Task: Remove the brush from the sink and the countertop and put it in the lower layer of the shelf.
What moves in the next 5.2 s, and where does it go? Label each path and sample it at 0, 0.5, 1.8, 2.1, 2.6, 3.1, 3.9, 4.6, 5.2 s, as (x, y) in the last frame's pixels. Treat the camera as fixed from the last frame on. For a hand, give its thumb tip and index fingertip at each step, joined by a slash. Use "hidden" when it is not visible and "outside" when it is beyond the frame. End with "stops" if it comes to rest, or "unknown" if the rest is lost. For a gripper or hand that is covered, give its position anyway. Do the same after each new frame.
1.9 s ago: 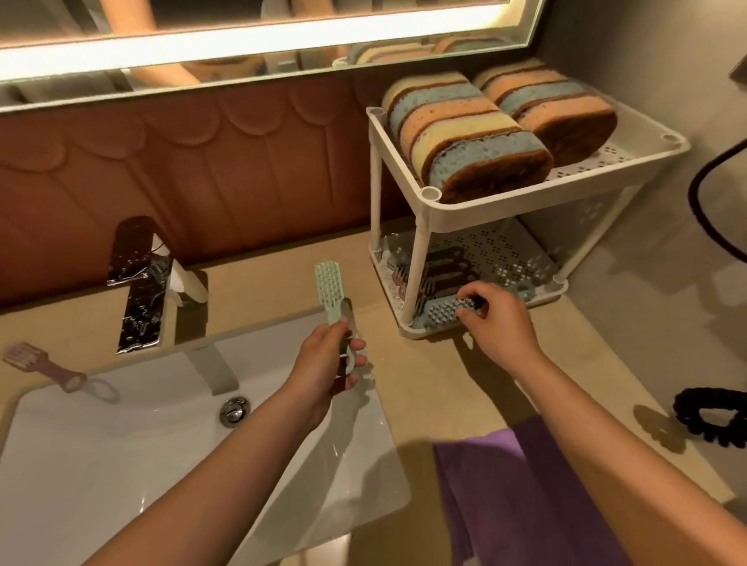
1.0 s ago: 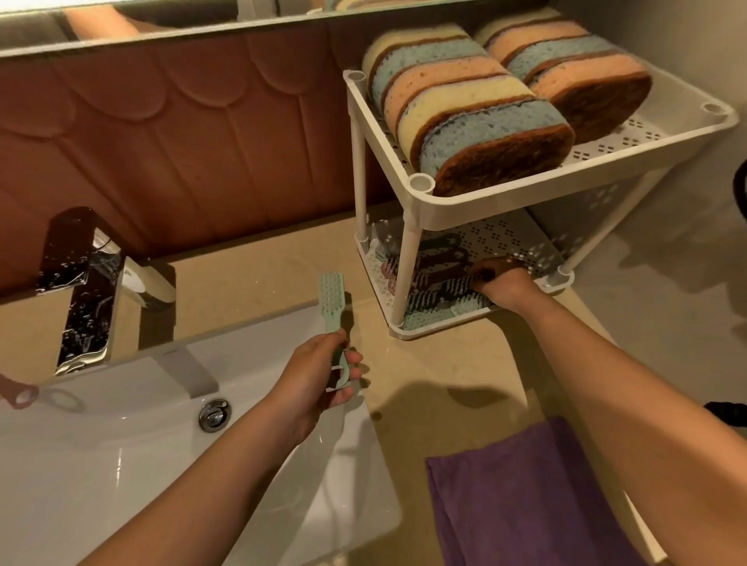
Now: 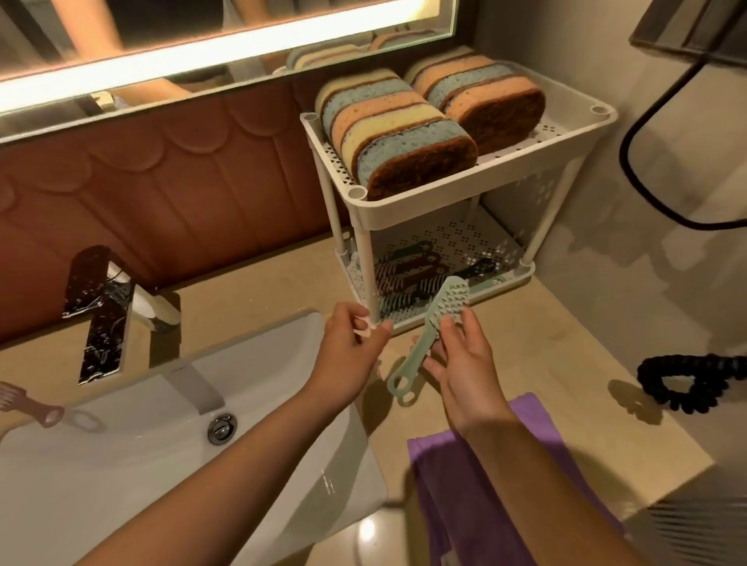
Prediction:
mint green brush: (427, 338) (477, 303) (445, 267) (445, 266) hidden hidden hidden hidden hidden
pink brush: (26, 405) (26, 405) (26, 405) (26, 405) (26, 405) (26, 405) (26, 405) (9, 410) outside
left hand: (389, 317)/(374, 310) (378, 260)/(376, 243) (378, 265)/(365, 259) (379, 264)/(369, 258) (359, 331)/(357, 315) (146, 468)/(164, 459) outside outside outside
right hand: (441, 319)/(449, 298) (483, 283)/(481, 270) (434, 267)/(430, 257) (449, 270)/(437, 257) (405, 331)/(390, 323) (216, 461)/(203, 460) (13, 460)/(24, 471) (26, 425)/(14, 446) (14, 459)/outside

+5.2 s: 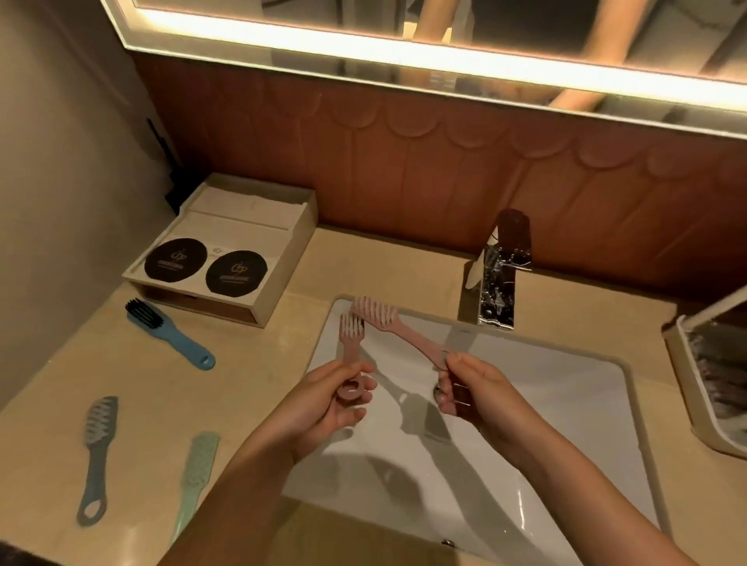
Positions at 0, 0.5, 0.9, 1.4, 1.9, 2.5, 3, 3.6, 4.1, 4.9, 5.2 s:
pink brush: (403, 330) (523, 455) (600, 506) outside outside outside outside hidden hidden hidden hidden
pink brush: (351, 354) (453, 416) (532, 458) (672, 503) (714, 447) (701, 389) (706, 394) outside outside outside outside
left hand: (361, 365)/(372, 372) (468, 419)/(480, 440) (575, 514)/(554, 508) outside/(692, 561) (718, 462)/(737, 480) (695, 402)/(718, 417) (696, 404)/(720, 420) outside outside outside outside
right hand: (442, 357)/(437, 373) (604, 475)/(607, 515) (712, 528)/(689, 499) outside/(731, 520) outside outside outside outside outside outside outside

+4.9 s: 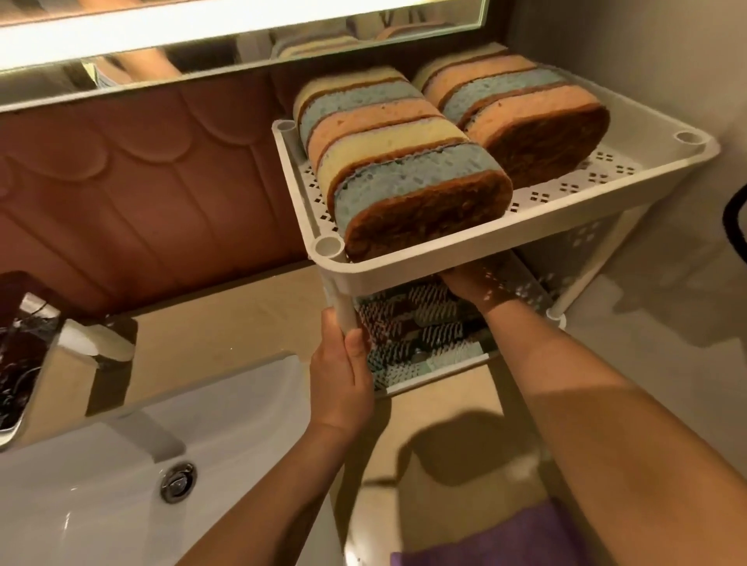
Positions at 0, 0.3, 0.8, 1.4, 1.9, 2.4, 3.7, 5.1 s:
mint green brush: outside outside outside outside outside outside outside (67, 541)
left hand: (359, 321)/(357, 307) (353, 326)/(355, 313) (358, 323)/(362, 310) outside outside outside outside outside
right hand: (429, 260)/(440, 240) (423, 263)/(435, 257) (434, 320)/(424, 312) outside outside outside outside outside/(28, 541)

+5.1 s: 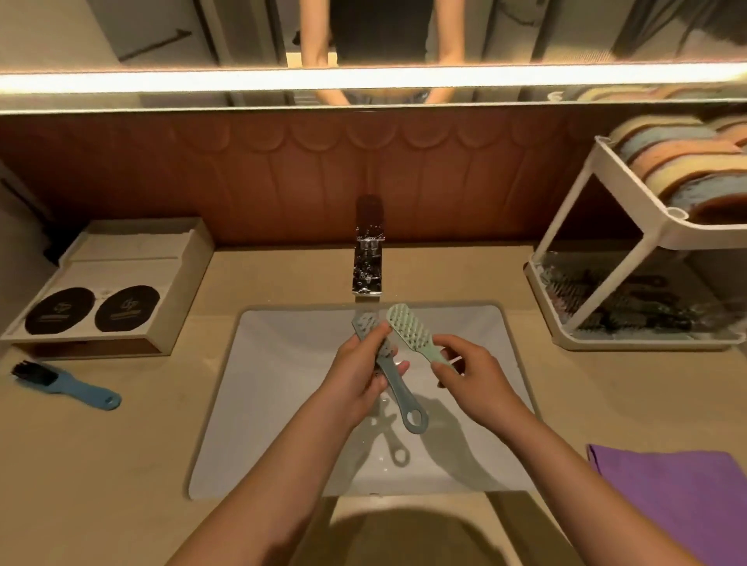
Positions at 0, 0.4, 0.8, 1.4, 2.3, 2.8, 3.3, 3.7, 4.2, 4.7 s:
gray-blue brush with white bristles: (391, 372) (523, 369) (638, 369) (648, 354) (691, 354) (718, 329) (679, 309) (680, 310) (708, 304) hidden
mint green brush: (430, 349) (555, 367) (663, 356) (666, 306) (651, 303) (651, 303) (651, 303) (651, 303) (651, 303) hidden
left hand: (391, 327)/(396, 329) (492, 332)/(495, 338) (611, 341)/(600, 342) (636, 345)/(625, 337) (652, 327)/(636, 325) (615, 316)/(584, 309) (612, 297)/(595, 296) (612, 297)/(597, 288) (567, 361)/(559, 364) (389, 410)/(381, 404)
right hand: (433, 359)/(421, 339) (559, 380)/(556, 351) (665, 368)/(663, 344) (675, 318)/(667, 302) (661, 369)/(655, 344) (713, 341)/(701, 321) (681, 308)/(678, 298) (687, 316)/(680, 308) (614, 351)/(603, 352) (423, 408)/(417, 404)

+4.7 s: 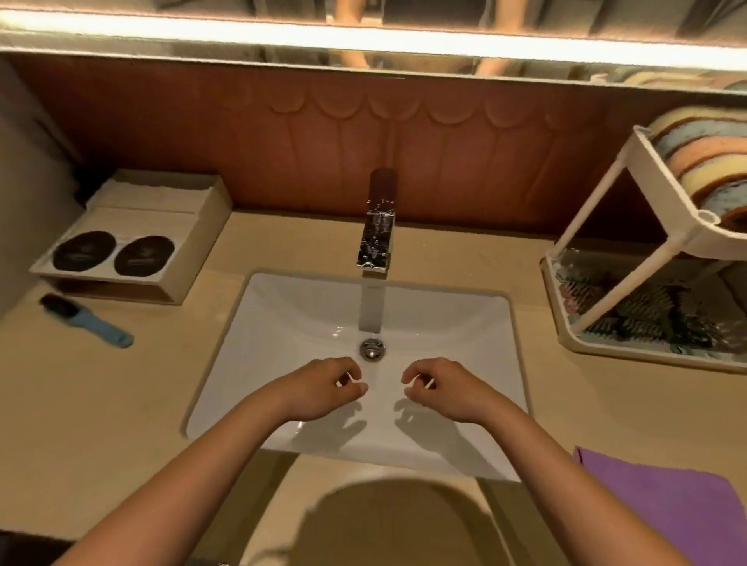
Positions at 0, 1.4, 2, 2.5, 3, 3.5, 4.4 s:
blue brush with black bristles: (86, 321) (9, 319) outside (67, 323) (257, 312) (486, 353) (720, 336)
left hand: (368, 382)/(364, 376) (76, 349)/(93, 349) (59, 347)/(66, 350) (126, 359)/(121, 354) (282, 348)/(262, 346) (440, 362)/(446, 357) (630, 287)/(618, 284)
right hand: (403, 385)/(399, 381) (113, 338)/(125, 331) (60, 360)/(46, 356) (154, 337)/(153, 347) (285, 320)/(283, 330) (471, 350)/(459, 354) (710, 334)/(698, 337)

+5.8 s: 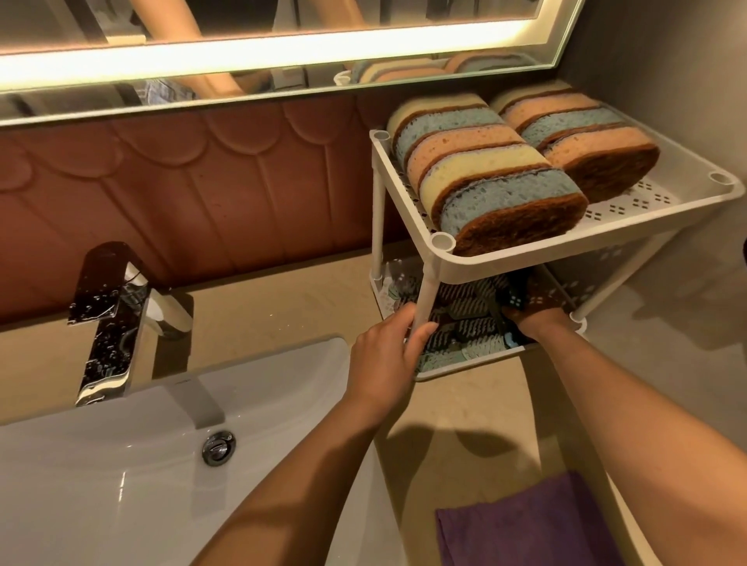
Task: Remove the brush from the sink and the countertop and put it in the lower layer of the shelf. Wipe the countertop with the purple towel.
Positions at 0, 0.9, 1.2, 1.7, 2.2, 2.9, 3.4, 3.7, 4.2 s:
purple towel: (525, 528) (525, 528) outside (519, 560) (440, 475) (448, 478) outside outside outside
left hand: (435, 321)/(426, 316) (424, 385)/(408, 364) (447, 538)/(454, 539) outside (429, 517)/(414, 433) (442, 490)/(415, 442) outside outside outside
right hand: (502, 300)/(529, 279) (534, 469)/(521, 445) outside/(565, 505) (536, 562)/(544, 516) (440, 464)/(461, 431) (456, 464)/(469, 426) outside/(483, 556) outside outside

